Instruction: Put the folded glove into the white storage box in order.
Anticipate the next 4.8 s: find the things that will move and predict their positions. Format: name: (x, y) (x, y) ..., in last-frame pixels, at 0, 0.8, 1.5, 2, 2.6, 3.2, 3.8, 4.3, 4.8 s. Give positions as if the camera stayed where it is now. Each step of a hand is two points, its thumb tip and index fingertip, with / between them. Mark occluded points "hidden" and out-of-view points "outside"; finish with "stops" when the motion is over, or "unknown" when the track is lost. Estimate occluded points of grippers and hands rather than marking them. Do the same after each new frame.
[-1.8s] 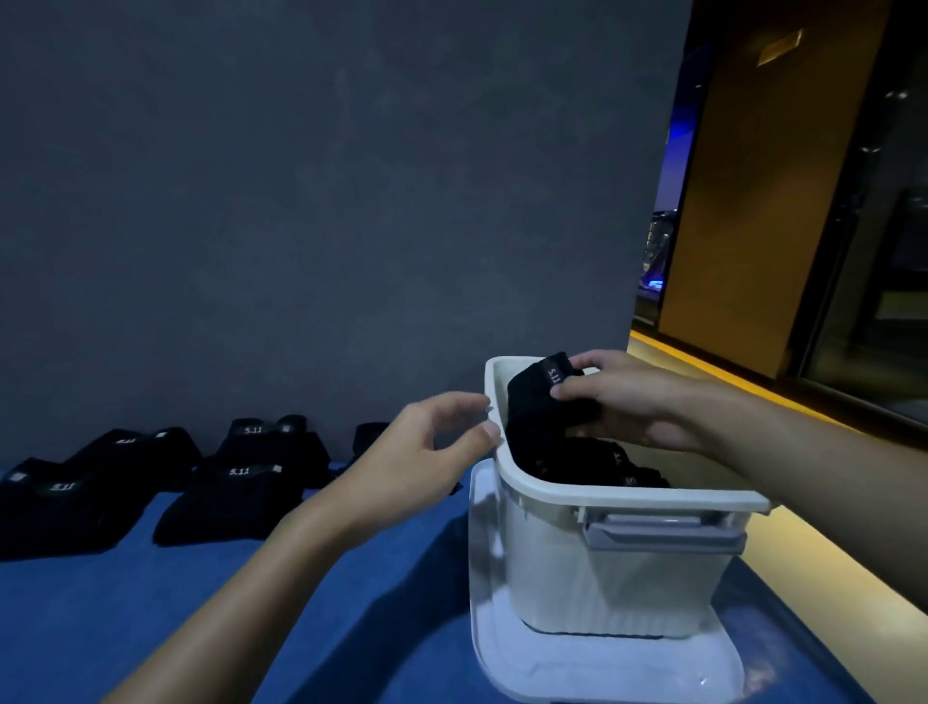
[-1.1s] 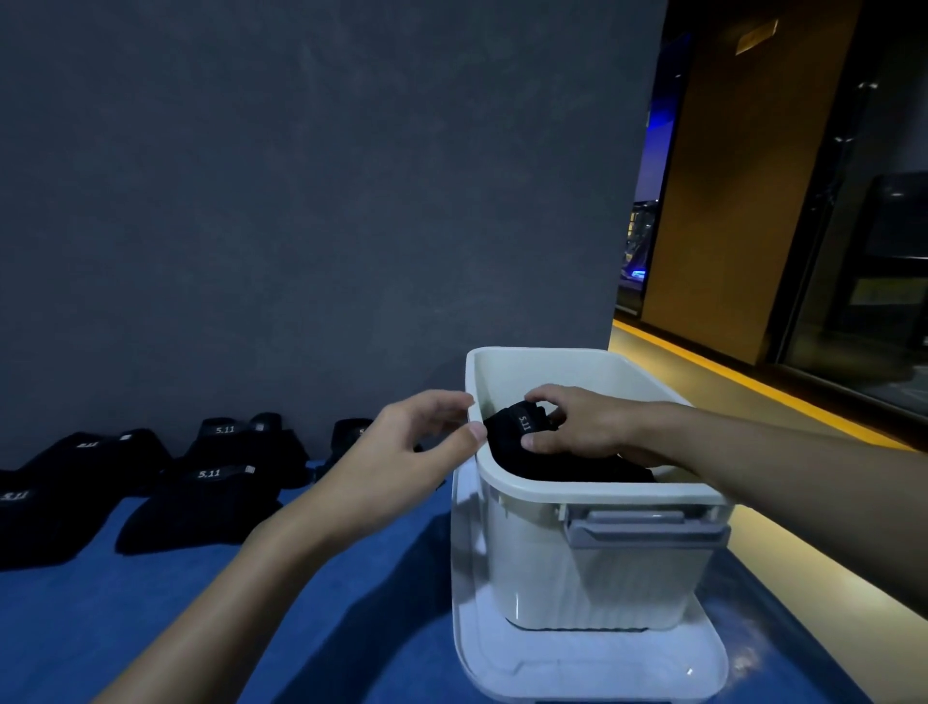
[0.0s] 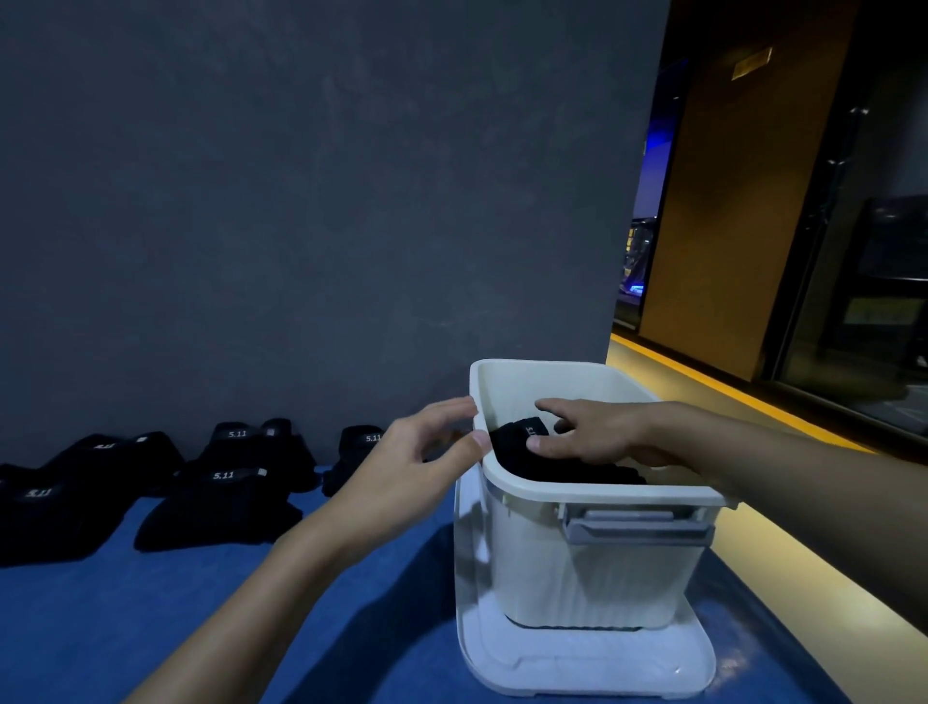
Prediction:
folded black 5.11 glove: (218, 511) (218, 511) (215, 533) (226, 549) (236, 503) (446, 347) (635, 371) (605, 425) (606, 447)
left hand: (488, 431)/(514, 410) (213, 480)/(216, 456) (207, 505)/(192, 491) (221, 529)/(208, 533) (224, 470)/(222, 439) (435, 319)/(435, 274) (621, 353)/(623, 333) (604, 412)/(605, 397) (610, 427)/(604, 411)
right hand: (521, 441)/(533, 407) (254, 467)/(272, 462) (230, 521)/(261, 504) (250, 561)/(275, 515) (263, 465)/(294, 450) (463, 339)/(478, 321) (663, 387)/(667, 358) (666, 430)/(655, 405) (660, 429)/(659, 381)

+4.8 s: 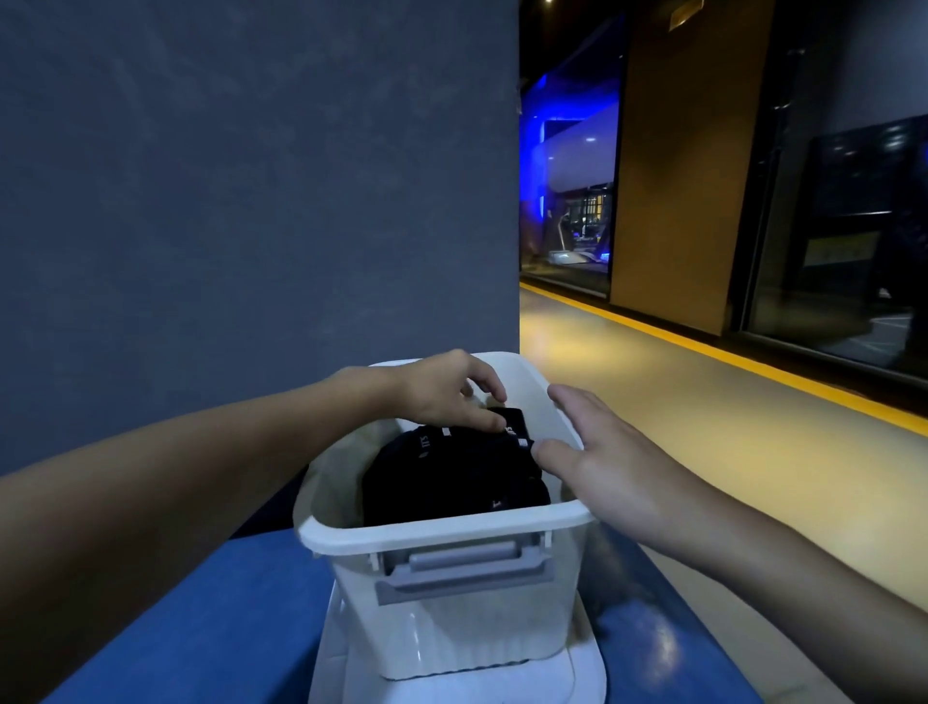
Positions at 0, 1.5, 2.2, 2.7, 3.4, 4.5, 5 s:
folded black 5.11 glove: (496, 449) (387, 475) hidden hidden hidden hidden hidden
folded black 5.11 glove: outside outside outside outside outside (101, 427) (334, 402)
left hand: (506, 424)/(505, 405) (271, 432)/(282, 427) outside outside outside (176, 329)/(153, 264) (353, 318)/(336, 259)
right hand: (530, 428)/(539, 368) (338, 408)/(355, 388) outside outside outside (211, 416)/(241, 385) (370, 347)/(380, 319)

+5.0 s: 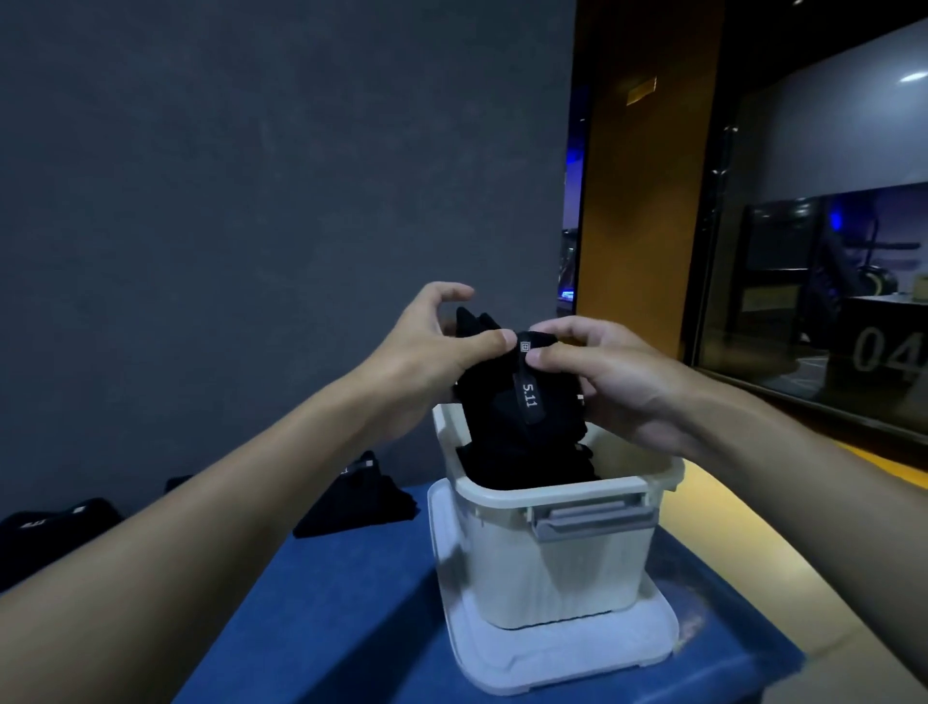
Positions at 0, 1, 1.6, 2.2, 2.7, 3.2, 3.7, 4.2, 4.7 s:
folded black 5.11 glove: (519, 395) (494, 459) stops
folded black 5.11 glove: (357, 498) (357, 498) (357, 498) (357, 498) (357, 498) (357, 498) (336, 498) (335, 513) (340, 518)
left hand: (513, 338)/(481, 294) (459, 428)/(457, 421) (457, 431)/(459, 430) (456, 429)/(461, 435) (374, 442)/(385, 444) (267, 505)/(276, 495) (254, 520)/(256, 490) (263, 503)/(273, 496) (296, 503)/(287, 499)
right hand: (524, 359)/(516, 339) (506, 455)/(493, 448) (503, 470)/(473, 432) (505, 469)/(472, 439) (466, 432)/(441, 401) (310, 468)/(303, 456) (343, 469)/(372, 466) (338, 502)/(367, 479) (337, 499)/(362, 477)

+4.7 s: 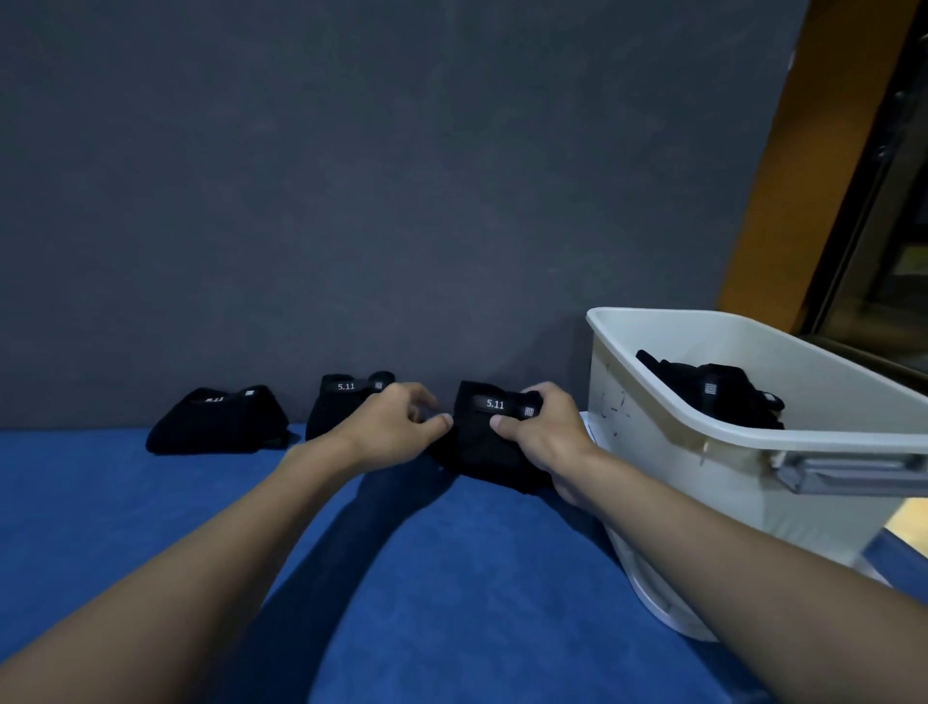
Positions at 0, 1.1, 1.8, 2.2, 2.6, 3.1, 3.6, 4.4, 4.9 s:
folded black 5.11 glove: (493, 434) (568, 269) (828, 365) (797, 397) (808, 401) (826, 397) (823, 403) (839, 401) (839, 401)
left hand: (452, 413)/(438, 408) (557, 216)/(536, 177) (810, 331)/(787, 311) (804, 388)/(790, 364) (797, 400)/(826, 376) (810, 406)/(845, 381) (786, 413)/(819, 387) (652, 354)/(659, 337) (344, 416)/(358, 412)
right hand: (490, 415)/(512, 398) (622, 288)/(648, 220) (886, 383)/(881, 341) (869, 384)/(876, 336) (868, 387)/(871, 344) (871, 390)/(869, 349) (881, 399)/(868, 376) (747, 359)/(730, 316) (413, 414)/(410, 385)

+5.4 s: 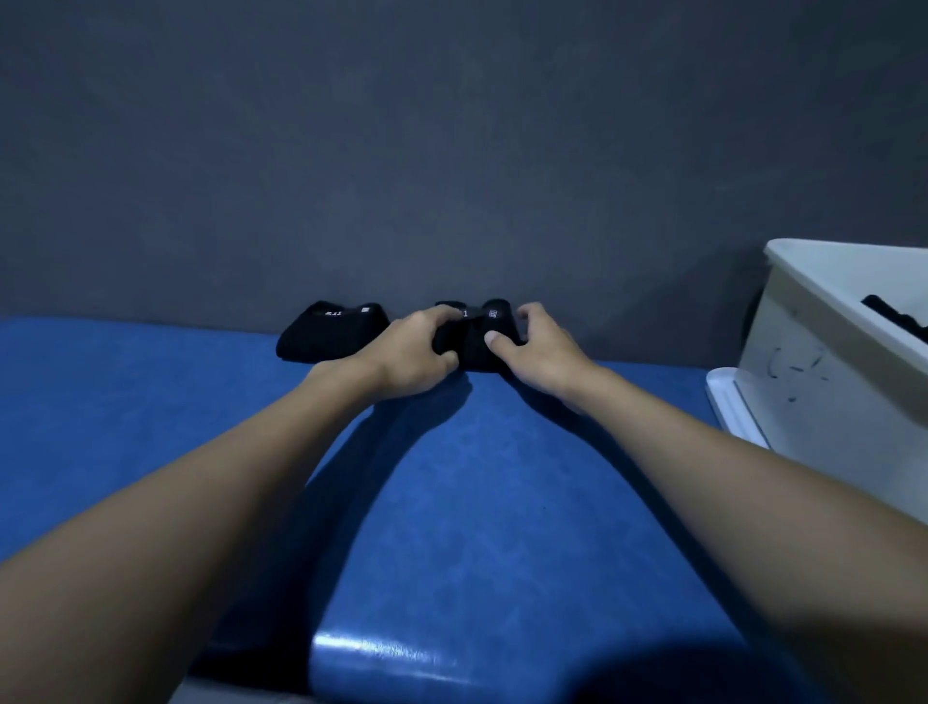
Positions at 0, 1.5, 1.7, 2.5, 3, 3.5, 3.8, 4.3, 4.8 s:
folded black 5.11 glove: (476, 337) (694, 217) (808, 186) (848, 282) (833, 313) (835, 314) (845, 309) hidden hidden
left hand: (454, 354)/(460, 311) (747, 116)/(699, 62) (912, 61)/(830, 23) (841, 279)/(815, 268) (872, 286)/(824, 262) (879, 286)/(825, 259) (880, 281)/(843, 265) (600, 247)/(602, 237) (299, 317)/(304, 303)
right hand: (487, 330)/(513, 315) (809, 156)/(805, 95) outside (902, 273)/(882, 253) (874, 318)/(860, 288) (868, 324)/(853, 300) (876, 315)/(862, 287) (687, 238)/(675, 223) (379, 318)/(397, 292)

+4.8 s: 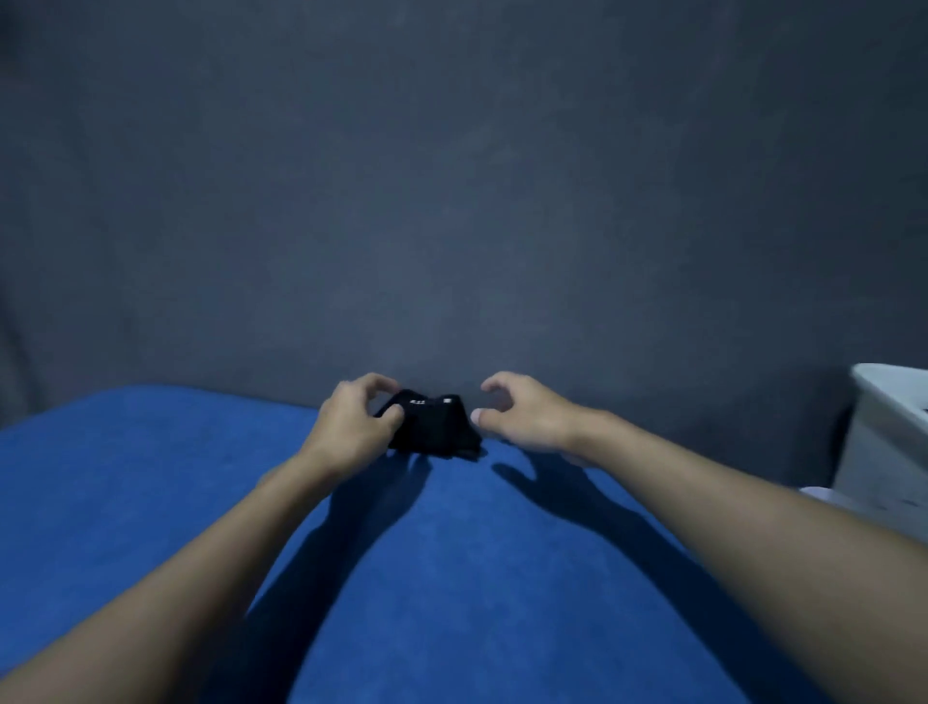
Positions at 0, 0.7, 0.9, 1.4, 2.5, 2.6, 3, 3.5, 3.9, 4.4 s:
folded black 5.11 glove: (431, 425) (448, 428) (477, 421) (612, 376) outside outside outside outside outside outside
left hand: (396, 407)/(401, 394) (439, 415)/(407, 393) (462, 404)/(434, 383) (574, 344)/(535, 326) outside outside outside outside outside outside
right hand: (469, 413)/(481, 388) (463, 444)/(483, 410) (491, 437)/(512, 399) (606, 410)/(637, 353) outside outside outside outside outside outside

